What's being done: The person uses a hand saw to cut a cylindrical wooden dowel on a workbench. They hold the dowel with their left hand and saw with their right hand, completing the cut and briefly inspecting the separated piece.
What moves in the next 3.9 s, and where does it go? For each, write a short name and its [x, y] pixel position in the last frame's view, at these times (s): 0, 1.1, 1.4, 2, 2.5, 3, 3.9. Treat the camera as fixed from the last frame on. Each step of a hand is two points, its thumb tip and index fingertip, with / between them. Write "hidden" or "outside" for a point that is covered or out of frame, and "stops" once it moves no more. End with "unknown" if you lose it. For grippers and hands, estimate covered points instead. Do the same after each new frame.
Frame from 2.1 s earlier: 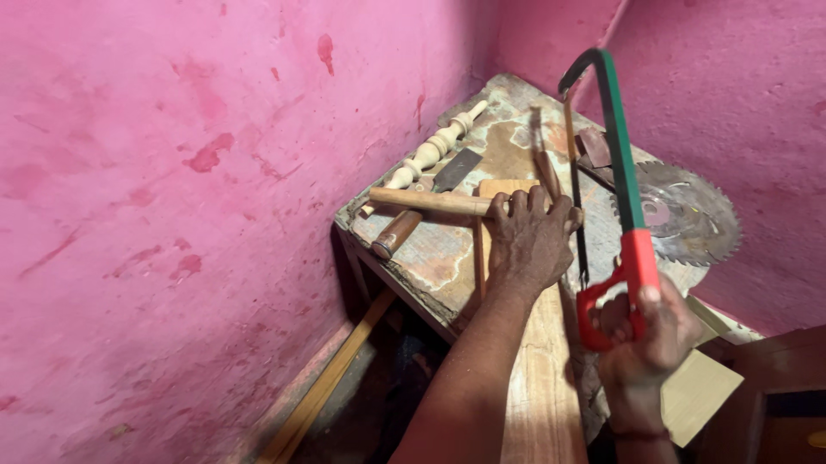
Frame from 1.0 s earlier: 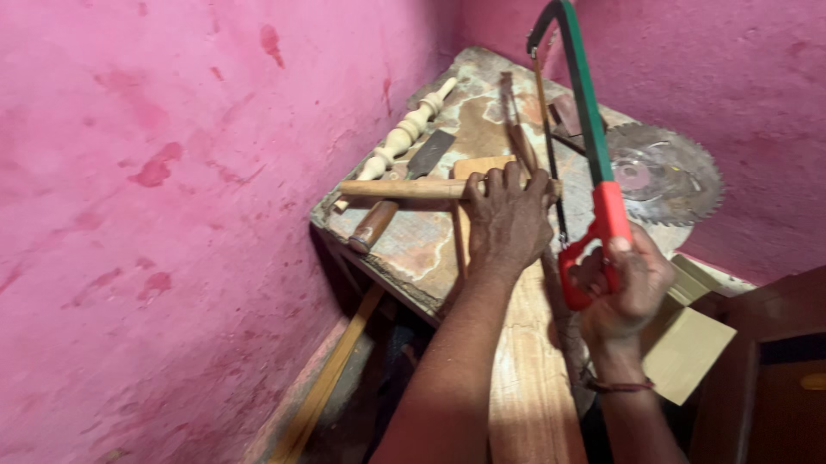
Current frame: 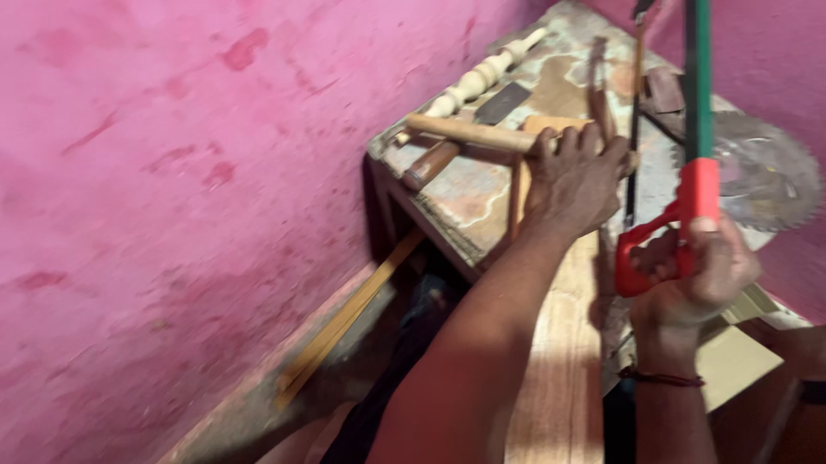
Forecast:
green hacksaw with red handle: [684, 126] [654, 128] [658, 138] [659, 139] [660, 152] [655, 145] [670, 119]
plain cylindrical wooden dowel: [520, 142] [497, 146] [497, 144] [496, 150] [497, 152] [494, 148] [503, 158]
left hand: [615, 174]/[619, 147] [589, 177]/[588, 152] [584, 179]/[589, 153] [592, 179]/[592, 157] [588, 184]/[591, 157] [583, 184]/[590, 157] [591, 192]/[595, 163]
right hand: [713, 222]/[675, 227] [679, 221]/[650, 218] [688, 241]/[658, 220] [685, 251]/[654, 226] [687, 265]/[657, 236] [679, 257]/[652, 231] [684, 228]/[659, 202]

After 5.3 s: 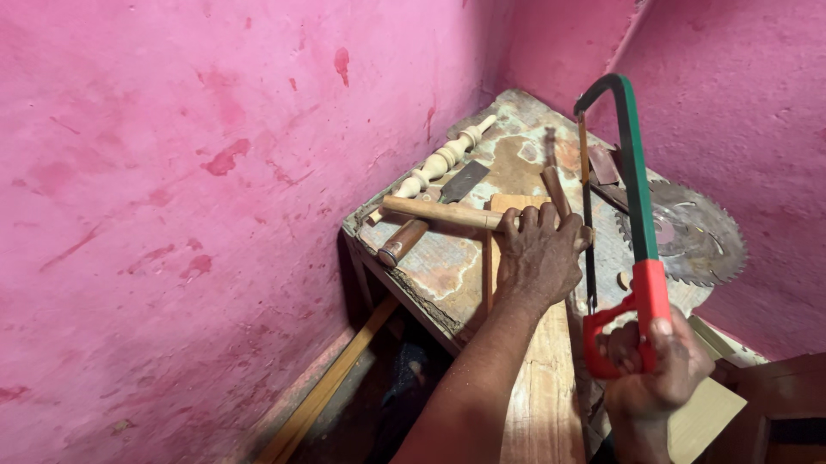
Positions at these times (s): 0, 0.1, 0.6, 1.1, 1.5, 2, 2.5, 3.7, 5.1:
green hacksaw with red handle: [634, 223] [636, 201] [639, 221] [634, 229] [633, 211] [636, 203] [647, 203] [644, 195] [638, 236]
right hand: [663, 326]/[635, 300] [663, 294]/[633, 295] [667, 325]/[641, 291] [661, 332]/[634, 302] [656, 306]/[627, 290] [659, 295]/[639, 268] [668, 299]/[644, 274] [667, 288]/[642, 273] [667, 339]/[638, 317]

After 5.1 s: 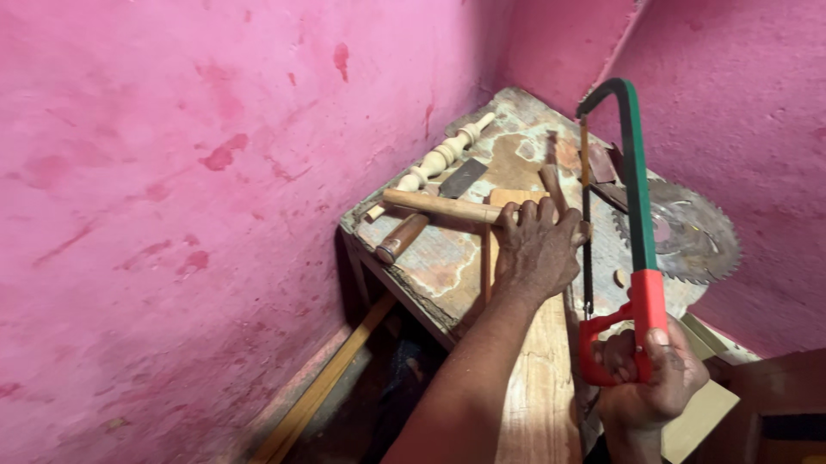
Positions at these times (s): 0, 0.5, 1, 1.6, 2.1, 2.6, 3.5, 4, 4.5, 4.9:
green hacksaw with red handle: [632, 232] [630, 224] [630, 204] [629, 196] [635, 190] [632, 196] [630, 221] [634, 203] [634, 197] [628, 227]
right hand: [661, 334]/[633, 311] [655, 323]/[630, 295] [650, 296]/[627, 279] [646, 289]/[622, 277] [659, 282]/[630, 271] [654, 284]/[628, 283] [656, 318]/[630, 289] [652, 290]/[629, 282] [655, 290]/[632, 273] [655, 327]/[632, 291]

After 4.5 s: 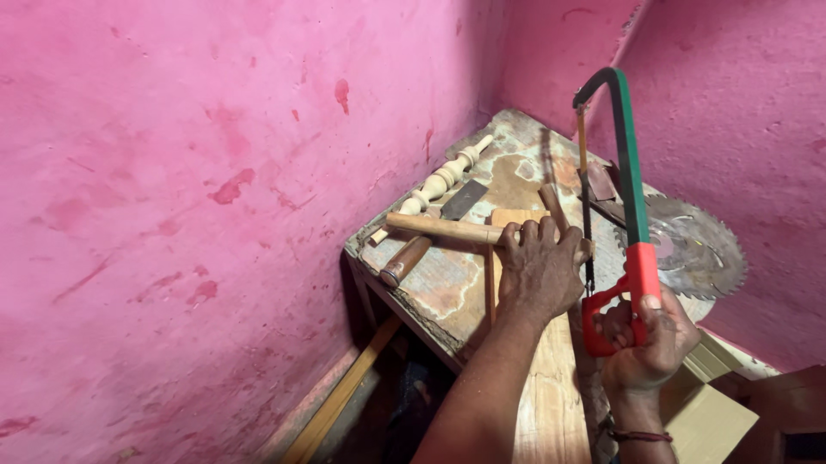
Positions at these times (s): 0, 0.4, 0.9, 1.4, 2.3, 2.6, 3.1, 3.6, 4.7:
green hacksaw with red handle: [626, 210] [621, 240] [627, 249] [622, 232] [628, 229] [625, 236] [624, 215] [625, 214] [624, 226]
right hand: [652, 301]/[629, 285] [653, 338]/[630, 303] [660, 348]/[633, 320] [650, 329]/[629, 301] [660, 321]/[632, 297] [654, 331]/[634, 301] [653, 301]/[630, 280] [654, 296]/[628, 287] [656, 322]/[628, 302]

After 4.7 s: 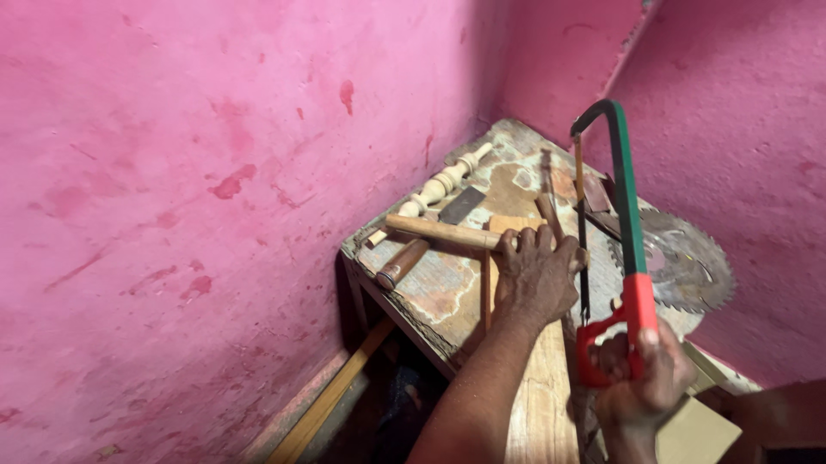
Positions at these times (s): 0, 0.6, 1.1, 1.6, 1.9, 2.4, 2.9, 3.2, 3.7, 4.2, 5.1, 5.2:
green hacksaw with red handle: [623, 240] [626, 246] [619, 259] [622, 247] [625, 222] [627, 239] [624, 249] [629, 220] [626, 223] [629, 238] [629, 234] [626, 242]
left hand: [559, 281]/[568, 252] [566, 283]/[572, 254] [561, 282]/[568, 254] [557, 274]/[565, 248] [567, 278]/[571, 252] [564, 279]/[570, 249] [563, 273]/[569, 246] [569, 275]/[570, 246] [573, 269]/[571, 247] [570, 269]/[572, 246] [568, 271]/[575, 233] [570, 267]/[575, 232]
right hand: [653, 335]/[625, 315] [660, 339]/[630, 324] [649, 353]/[624, 328] [647, 343]/[626, 314] [650, 304]/[626, 289] [653, 332]/[628, 308] [650, 346]/[625, 314] [651, 304]/[629, 288] [653, 308]/[629, 283] [653, 328]/[630, 301] [655, 322]/[634, 304] [658, 331]/[631, 309]

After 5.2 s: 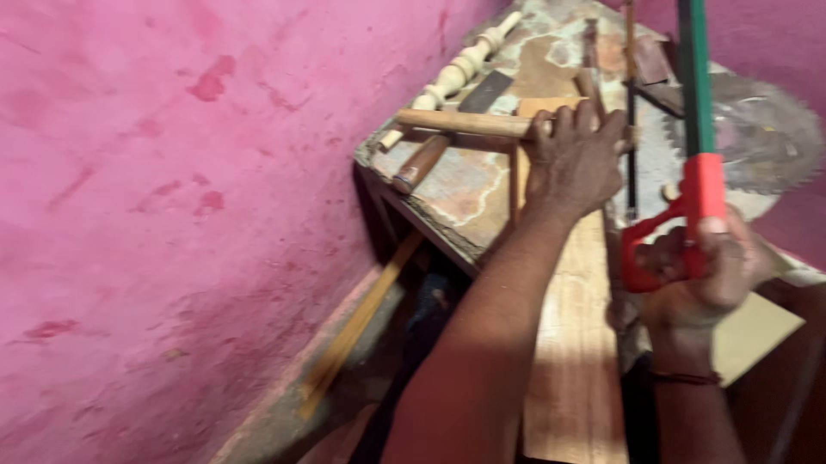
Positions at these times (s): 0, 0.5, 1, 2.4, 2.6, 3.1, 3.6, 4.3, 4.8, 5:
green hacksaw with red handle: [685, 121] [686, 120] [684, 106] [694, 93] [692, 96] [693, 92] [692, 93] [702, 98] [696, 96] [682, 118]
left hand: [608, 163]/[618, 119] [602, 175]/[618, 133] [601, 168]/[613, 135] [612, 170]/[618, 139] [610, 170]/[618, 138] [605, 175]/[615, 137] [619, 167]/[619, 141] [623, 169]/[625, 144] [613, 173]/[616, 144] [608, 164]/[610, 140]
right hand: [712, 227]/[680, 204] [717, 218]/[680, 207] [702, 207]/[672, 206] [714, 205]/[682, 198] [709, 203]/[679, 197] [709, 195]/[679, 185] [713, 196]/[677, 195] [711, 210]/[682, 200] [706, 200]/[683, 186] [696, 223]/[669, 201]

